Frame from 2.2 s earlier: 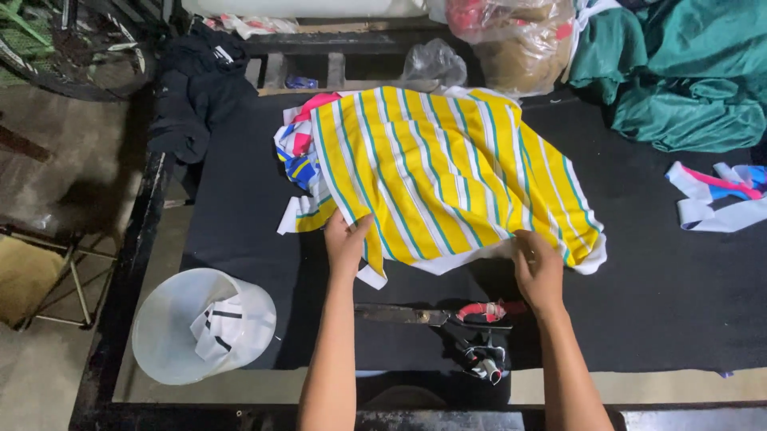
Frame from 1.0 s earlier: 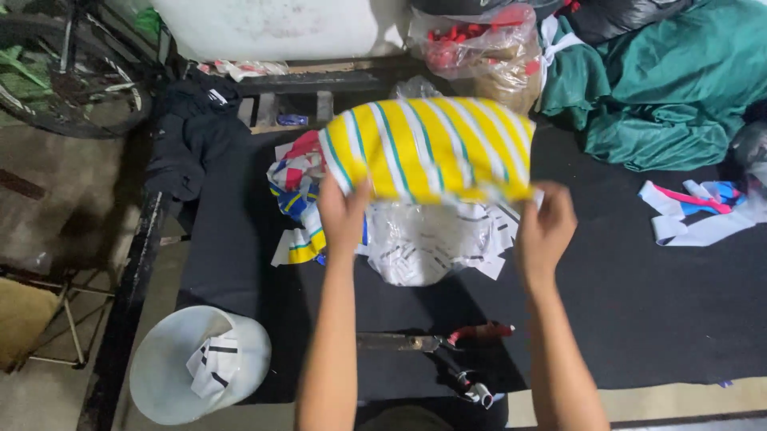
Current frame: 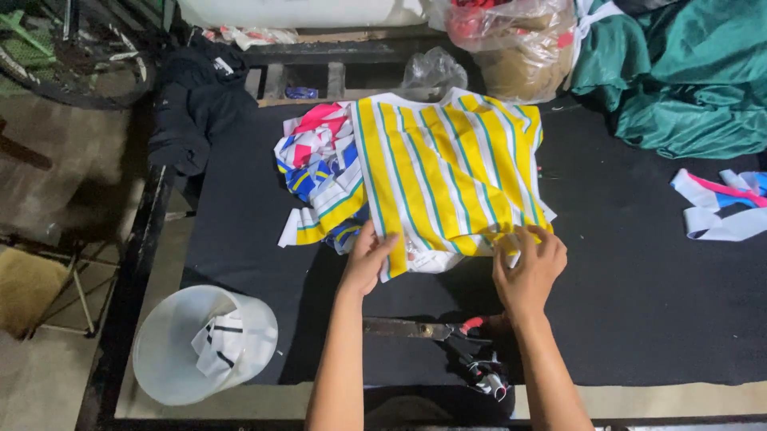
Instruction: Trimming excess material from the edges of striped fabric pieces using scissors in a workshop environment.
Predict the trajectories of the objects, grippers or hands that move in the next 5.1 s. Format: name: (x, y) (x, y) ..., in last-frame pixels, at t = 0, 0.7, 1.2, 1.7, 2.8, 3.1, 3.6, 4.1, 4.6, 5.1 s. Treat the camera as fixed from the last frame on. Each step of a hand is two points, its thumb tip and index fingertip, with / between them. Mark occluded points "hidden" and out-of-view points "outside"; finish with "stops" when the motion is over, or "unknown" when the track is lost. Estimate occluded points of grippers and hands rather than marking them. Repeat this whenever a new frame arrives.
large scissors with wrapped handles: (448, 333) (448, 333) (448, 333) (448, 333) (441, 336) (471, 364) (458, 407) (455, 350) (431, 342) (422, 322)
left hand: (404, 231)/(394, 210) (398, 237)/(378, 195) (398, 219)/(377, 193) (387, 219)/(386, 210) (382, 213)/(375, 209) (382, 215)/(379, 210) (386, 210)/(377, 208) (383, 212)/(377, 211) (379, 212)/(380, 206) (383, 216)/(379, 212)
right hand: (501, 245)/(515, 229) (417, 286)/(420, 292) (395, 328)/(391, 329) (389, 350)/(386, 349) (491, 367)/(451, 317) (524, 399)/(486, 348) outside/(488, 415) (478, 396)/(463, 375) (447, 368)/(436, 337) (438, 335)/(421, 307)

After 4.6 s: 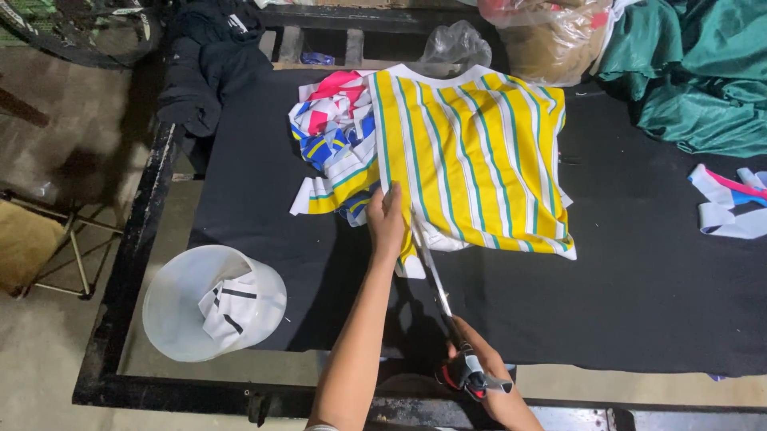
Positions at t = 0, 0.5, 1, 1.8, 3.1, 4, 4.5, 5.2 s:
large scissors with wrapped handles: (449, 317) (454, 294) (440, 267) (430, 247) (435, 260) (437, 258) (441, 263) (443, 267)
left hand: (398, 187)/(398, 181) (402, 191)/(396, 188) (403, 193)/(397, 183) (402, 192)/(396, 183) (404, 195)/(397, 184) (406, 198)/(396, 188) (415, 182)/(394, 189) (411, 185)/(392, 183)
right hand: (455, 347)/(444, 317) (452, 313)/(434, 285) (434, 289)/(429, 261) (432, 283)/(425, 255) (431, 289)/(432, 259) (432, 293)/(431, 260) (433, 290)/(432, 261) (444, 292)/(437, 264)

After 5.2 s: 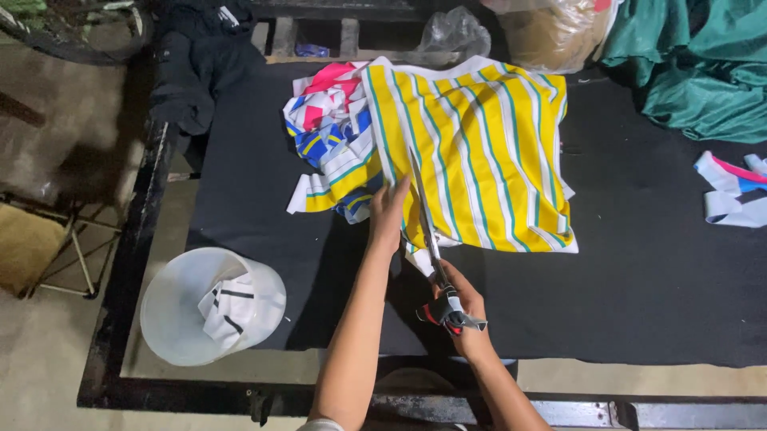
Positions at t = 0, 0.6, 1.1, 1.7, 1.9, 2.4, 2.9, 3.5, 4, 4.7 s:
left hand: (406, 182)/(388, 179) (400, 180)/(399, 175) (402, 184)/(397, 174) (405, 189)/(398, 178) (404, 181)/(399, 174) (411, 181)/(406, 179) (415, 167)/(395, 175) (409, 171)/(406, 176) (406, 174)/(402, 177) (405, 177)/(402, 181)
right hand: (443, 289)/(437, 260) (446, 286)/(435, 260) (450, 293)/(436, 260) (438, 285)/(433, 258) (440, 283)/(433, 247) (443, 283)/(432, 244) (441, 282)/(435, 250) stops

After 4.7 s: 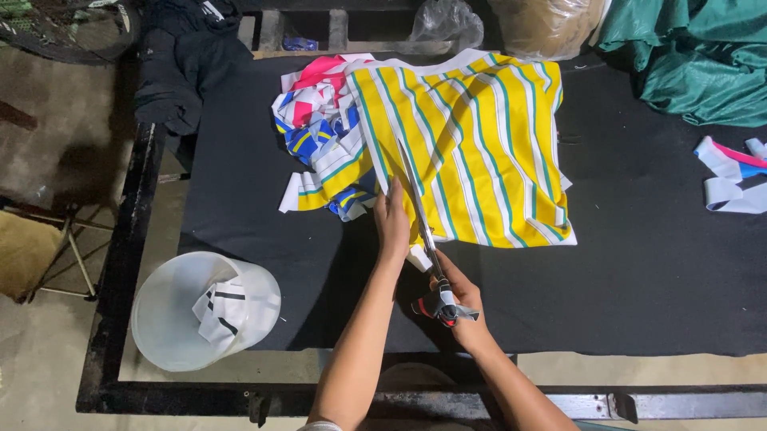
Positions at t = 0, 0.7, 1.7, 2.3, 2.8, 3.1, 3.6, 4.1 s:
large scissors with wrapped handles: (435, 266) (436, 268) (435, 270) (445, 272) (489, 316) (438, 308) (427, 304) (427, 304)
left hand: (397, 174)/(395, 176) (397, 184)/(396, 177) (398, 186)/(397, 179) (396, 184)/(391, 178) (381, 182)/(385, 183) (386, 190)/(390, 194) (420, 196)/(401, 199) (404, 185)/(397, 174)
right hand: (436, 281)/(434, 247) (437, 285)/(434, 253) (438, 286)/(434, 252) (454, 297)/(443, 263) (506, 368)/(497, 313) (475, 339)/(443, 302) (484, 250)/(492, 217) (521, 229)/(524, 224)

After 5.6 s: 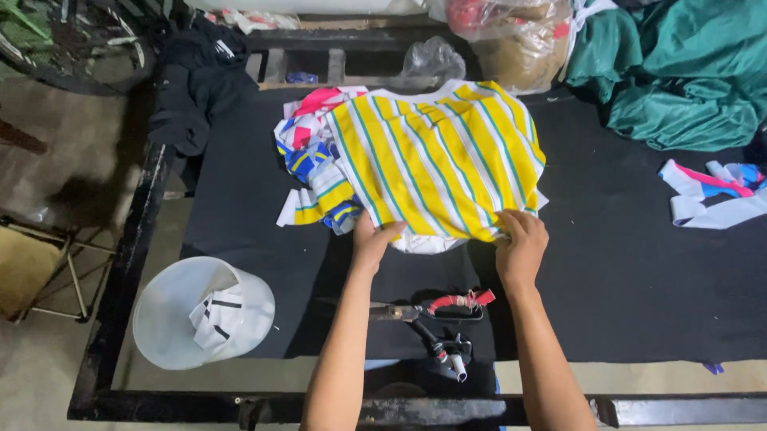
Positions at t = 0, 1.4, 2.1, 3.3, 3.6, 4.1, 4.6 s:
yellow striped fabric piece: (440, 164) (448, 177) (445, 181) stops
large scissors with wrapped handles: (417, 312) (417, 312) (405, 313) (463, 319) (436, 316) (413, 286) (405, 267)
left hand: (408, 218)/(391, 202) (381, 197)/(377, 201) (368, 201)/(368, 197) (368, 199)/(364, 197) (366, 198)/(364, 197) (373, 200)/(369, 194) (375, 204)/(376, 206)
right hand: (507, 233)/(497, 216) (507, 226)/(523, 225) (443, 349)/(426, 302) (487, 351)/(466, 320) (452, 338)/(433, 312) (430, 312)/(411, 280) (416, 293)/(406, 255)

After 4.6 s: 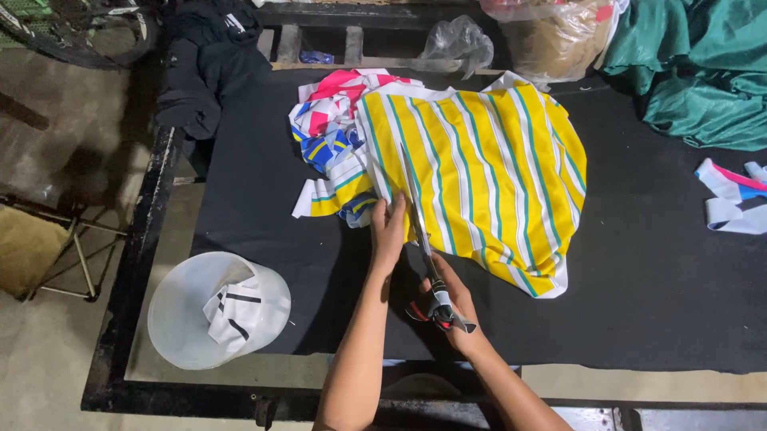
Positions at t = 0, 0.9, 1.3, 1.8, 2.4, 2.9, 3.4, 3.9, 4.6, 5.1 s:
large scissors with wrapped handles: (431, 268) (438, 278) (440, 279) (439, 280) (438, 280) stops
left hand: (400, 200)/(400, 201) (404, 200)/(400, 192) (405, 198)/(402, 191) (406, 201)/(400, 188) (405, 201)/(400, 187) (408, 200)/(405, 188) (398, 199)/(392, 185) (400, 198)/(390, 182) (391, 195)/(384, 185) (391, 189)/(384, 186)
right hand: (446, 298)/(431, 255) (449, 303)/(433, 262) (440, 294)/(434, 261) (450, 304)/(436, 264) (462, 309)/(435, 264) (441, 302)/(435, 265) (434, 302)/(435, 268) (432, 302)/(428, 276) (430, 303)/(425, 278) (422, 306)/(421, 285)

